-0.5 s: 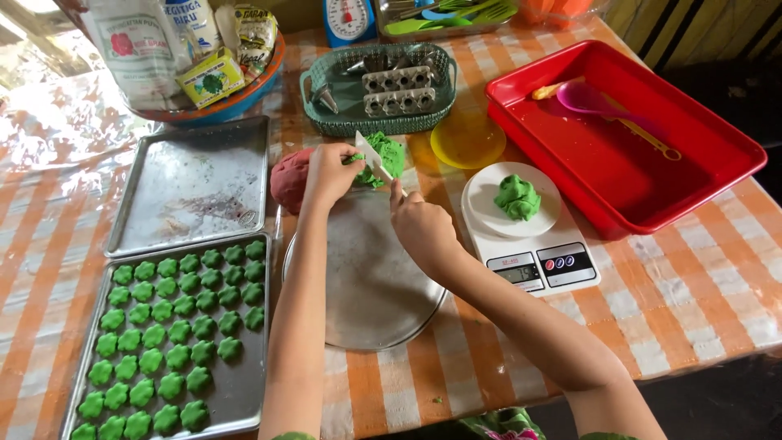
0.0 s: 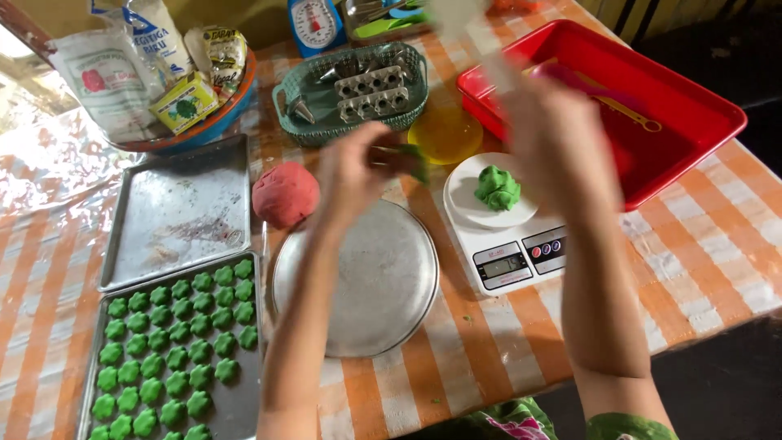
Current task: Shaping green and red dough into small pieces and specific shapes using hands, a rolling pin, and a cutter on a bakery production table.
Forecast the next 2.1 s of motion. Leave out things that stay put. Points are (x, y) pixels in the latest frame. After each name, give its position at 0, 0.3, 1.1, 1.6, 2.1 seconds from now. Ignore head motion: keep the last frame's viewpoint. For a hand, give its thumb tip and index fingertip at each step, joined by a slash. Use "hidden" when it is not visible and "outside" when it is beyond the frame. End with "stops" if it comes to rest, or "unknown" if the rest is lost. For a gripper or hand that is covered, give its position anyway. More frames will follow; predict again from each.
white plastic spatula: (483, 46) (581, 43) (678, 62) (651, 60) (379, 150)
small piece of green dough: (414, 161) (474, 169) (467, 177) (467, 177) hidden
left hand: (416, 158)/(408, 146) (470, 167)/(471, 164) (108, 181)/(156, 193) (172, 162)/(195, 148) (356, 202)/(328, 181)
right hand: (518, 118)/(504, 107) (598, 66)/(600, 14) (658, 63)/(676, 60) (642, 66)/(654, 53) (433, 180)/(398, 147)

